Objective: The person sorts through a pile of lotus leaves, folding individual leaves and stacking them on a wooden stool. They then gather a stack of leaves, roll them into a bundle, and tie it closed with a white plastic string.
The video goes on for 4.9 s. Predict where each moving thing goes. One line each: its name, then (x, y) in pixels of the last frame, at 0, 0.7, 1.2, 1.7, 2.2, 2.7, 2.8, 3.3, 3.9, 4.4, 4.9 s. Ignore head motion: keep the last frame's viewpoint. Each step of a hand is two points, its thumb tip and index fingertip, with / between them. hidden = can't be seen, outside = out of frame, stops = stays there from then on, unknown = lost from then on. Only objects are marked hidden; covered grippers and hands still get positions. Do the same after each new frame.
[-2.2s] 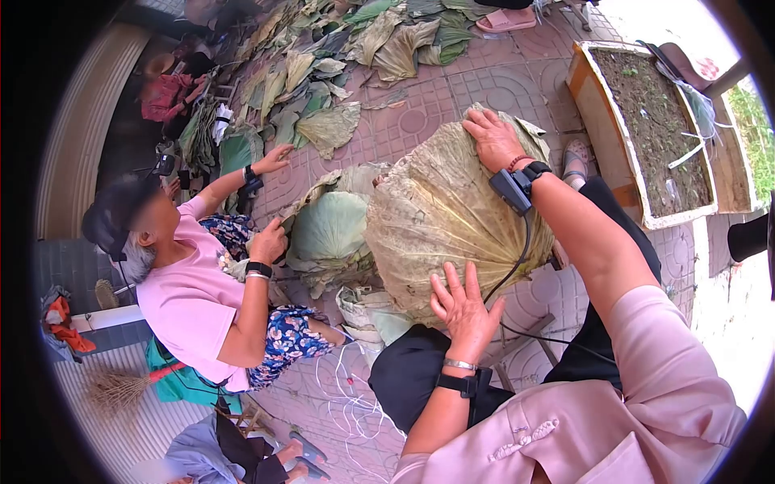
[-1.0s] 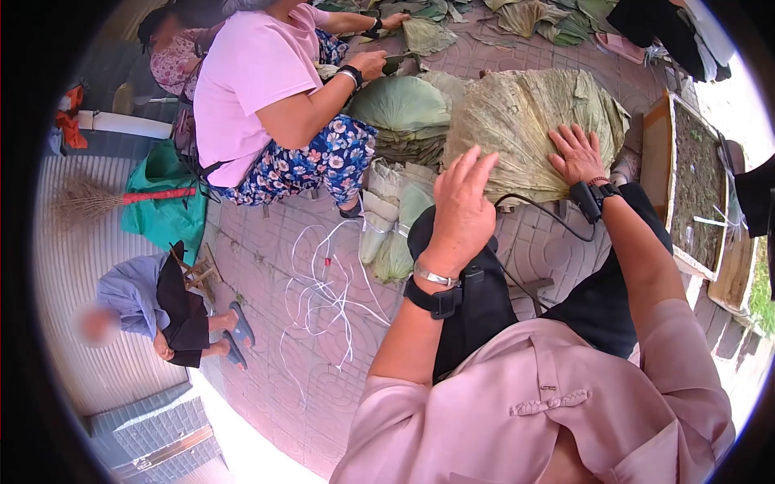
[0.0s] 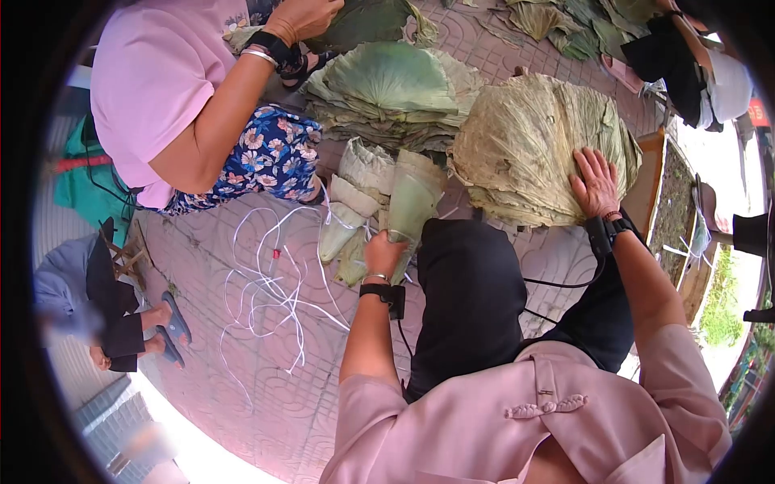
bundle of green lotus leaves: (411, 206) (406, 147) (513, 138) (515, 136) (515, 136) (521, 128) (520, 124) (520, 157) stops
white plastic string: (425, 230) (504, 197) (576, 158) (567, 157) (559, 169) (567, 162) (564, 163) (611, 206) (561, 170) (578, 174) (561, 175)
left hand: (403, 246)/(388, 238) (522, 240)/(508, 187) (601, 185)/(601, 182) (584, 205)/(577, 165) (576, 209)/(577, 169) (576, 221)/(574, 178) (571, 221)/(571, 178) (568, 225)/(571, 188) (570, 225)/(573, 188) (576, 222)/(580, 182) (571, 222)/(573, 179)

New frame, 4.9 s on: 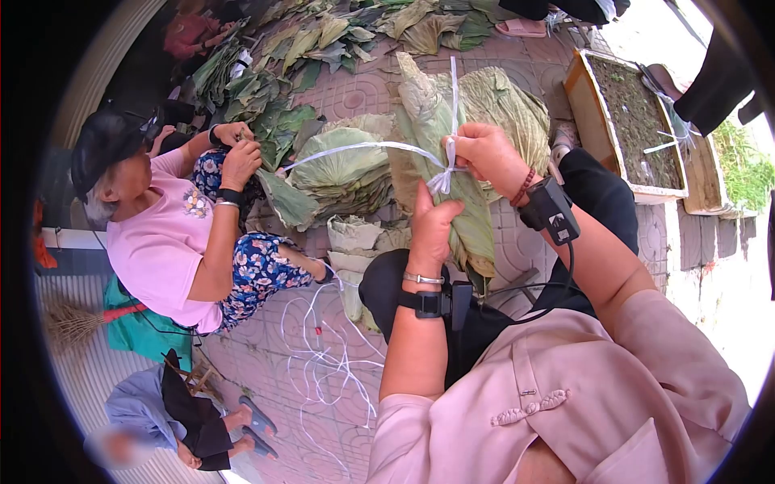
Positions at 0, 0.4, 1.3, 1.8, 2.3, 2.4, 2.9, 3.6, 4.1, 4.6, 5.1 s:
bundle of green lotus leaves: (441, 167) (439, 169) (431, 190) (413, 178) (417, 178) (421, 173) (434, 166) (382, 185) (369, 198) (355, 228) (327, 205)
white plastic string: (444, 169) (446, 163) (563, 84) (321, 354) (328, 377) (328, 377) hidden hidden hidden hidden hidden
left hand: (460, 202)/(446, 168) (456, 202)/(443, 168) (428, 209)/(406, 165) (432, 199)/(397, 166) (405, 181)/(415, 161) (401, 179)/(419, 159) (396, 182)/(413, 163) (385, 221)/(413, 194) (372, 244)/(394, 216) (365, 256)/(385, 227) (339, 257)/(359, 226)
right hand: (445, 138)/(453, 151) (469, 66)/(455, 77) (582, 76)/(575, 71) (342, 346)/(306, 341) (441, 218)/(448, 165) (442, 226)/(453, 161) (487, 170)/(475, 147) (444, 179)/(439, 147) (465, 157)/(459, 144) (420, 266)/(400, 226) (388, 221)/(381, 202)

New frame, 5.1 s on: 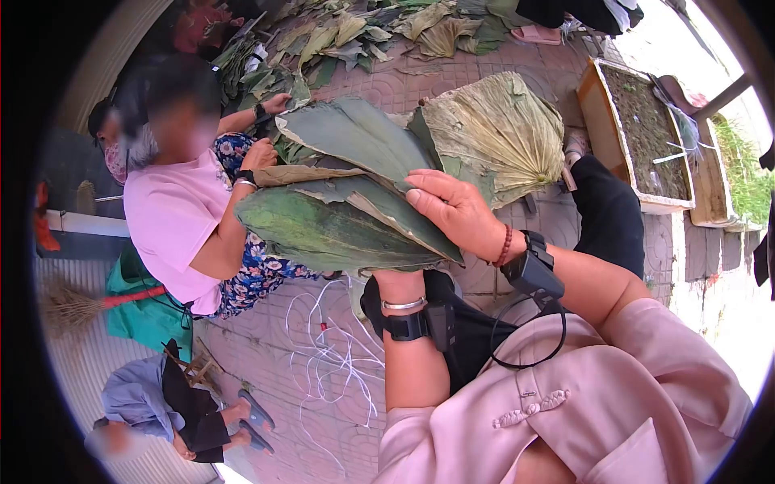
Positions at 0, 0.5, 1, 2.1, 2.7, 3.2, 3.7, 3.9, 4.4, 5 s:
bundle of green lotus leaves: (351, 188) (334, 204) (333, 220) (372, 192) (338, 216) (362, 201) (381, 212) (373, 213) (382, 208) (363, 208)
tan dried lotus leaf: hidden (339, 166) (371, 137) (487, 126) (489, 119) hidden hidden hidden hidden hidden
yellowish lotus leaf with green face: hidden hidden hidden (384, 172) (377, 185) (443, 106) (486, 119) (487, 122) (493, 126) (494, 126)
left hand: (358, 241)/(380, 211) (362, 245)/(361, 209) (355, 232)/(355, 221) (361, 224)/(367, 213) (377, 223)/(363, 203) (370, 228)/(355, 206) (363, 236)/(360, 219) (343, 245)/(349, 235) (347, 241)/(354, 231) (364, 232)/(369, 209)
right hand: (412, 204)/(405, 186) (391, 206)/(382, 201) (426, 152)/(417, 157) (504, 166)/(503, 146) (411, 222)/(396, 190) (490, 118)/(482, 116) (512, 155)/(513, 154) (519, 161)/(521, 156) (495, 181)/(493, 160) (397, 256)/(388, 208)

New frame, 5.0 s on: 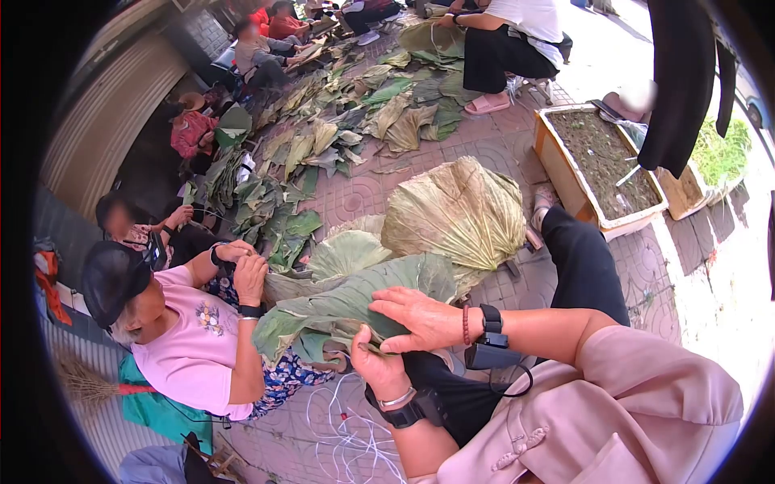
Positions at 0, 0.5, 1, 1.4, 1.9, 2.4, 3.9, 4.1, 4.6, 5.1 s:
bundle of green lotus leaves: (357, 310) (365, 305) (358, 307) (350, 311) (353, 316) (353, 313) (382, 296) (381, 293) (352, 312) (342, 317)
pale gray-green lotus leaf: (381, 290) (387, 289) (379, 295) (359, 305) (361, 304) (364, 296) (454, 205) (454, 206) (454, 210) (447, 221)
left hand: (361, 329)/(363, 310) (375, 331)/(367, 311) (365, 328)/(365, 302) (369, 339)/(355, 307) (379, 336)/(368, 312) (381, 326)/(375, 311) (382, 319)/(371, 301) (381, 318)/(370, 301) (366, 332)/(363, 322) (366, 327)/(357, 316)
right hand: (390, 343)/(376, 308) (390, 335)/(391, 328) (393, 339)/(386, 325) (394, 337)/(382, 318) (396, 322)/(390, 311) (398, 308)/(391, 294) (459, 256)/(455, 234) (459, 257)/(456, 236) (440, 259)/(432, 240) (419, 265)/(413, 247)

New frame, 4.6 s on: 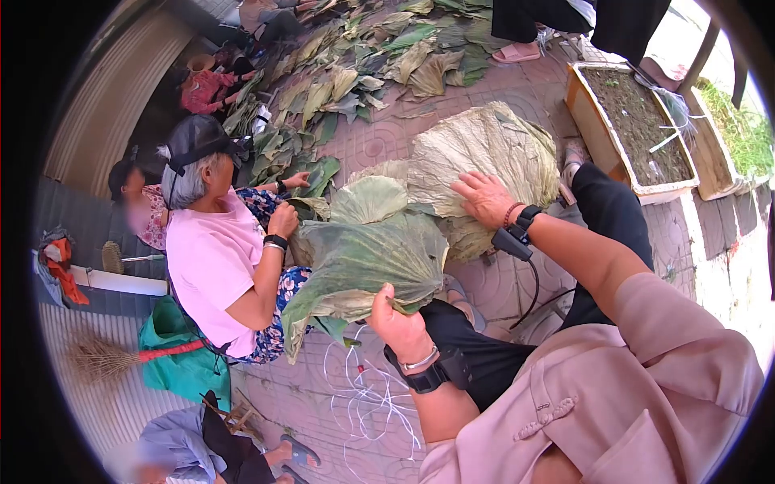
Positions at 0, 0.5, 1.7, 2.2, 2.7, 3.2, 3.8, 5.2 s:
bundle of green lotus leaves: (369, 266) (359, 271) (349, 268) (372, 282) (377, 272) (405, 254) (397, 256) (406, 259)
large beige lotus leaf: hidden hidden (361, 248) (357, 226) (382, 191) (479, 167) (479, 179) (477, 177)
left hand: (384, 288)/(381, 277) (383, 283)/(374, 270) (389, 279)/(392, 257) (401, 270)/(393, 253) (397, 268)/(389, 254) (401, 263)/(394, 247) (401, 258)/(392, 243) (399, 265)/(392, 246)
right hand: (465, 210)/(458, 189) (444, 216)/(438, 196) (414, 290)/(399, 271) (415, 248)/(414, 248) (426, 194)/(433, 197) (528, 158)/(527, 161) (537, 181)/(540, 156) (531, 233)/(518, 209)

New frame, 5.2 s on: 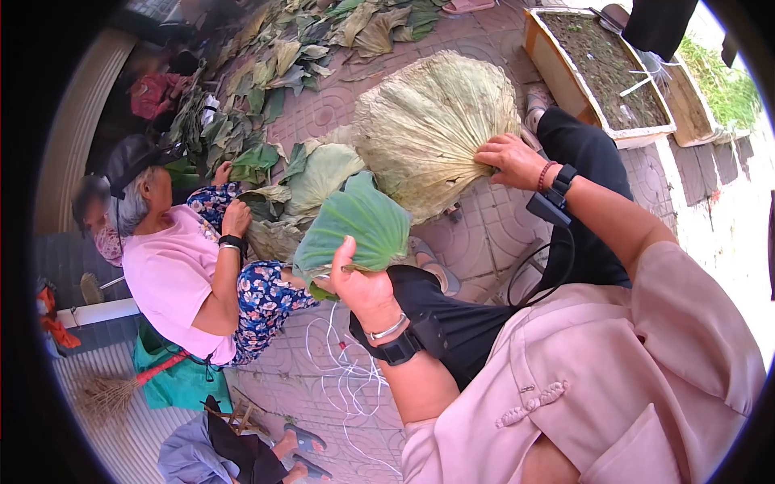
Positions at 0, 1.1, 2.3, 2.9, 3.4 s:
bundle of green lotus leaves: (356, 230) (379, 154) (438, 122) stops
large beige lotus leaf: (434, 131) (403, 88) stops
left hand: (347, 239)/(338, 219) (383, 179)/(348, 170) (459, 129)/(431, 114) (468, 142)/(441, 124) (462, 150)/(444, 132)
right hand: (495, 184)/(477, 160) (412, 126)/(400, 128) (495, 124)/(485, 121) (501, 106)/(495, 92) (463, 135)/(452, 117)

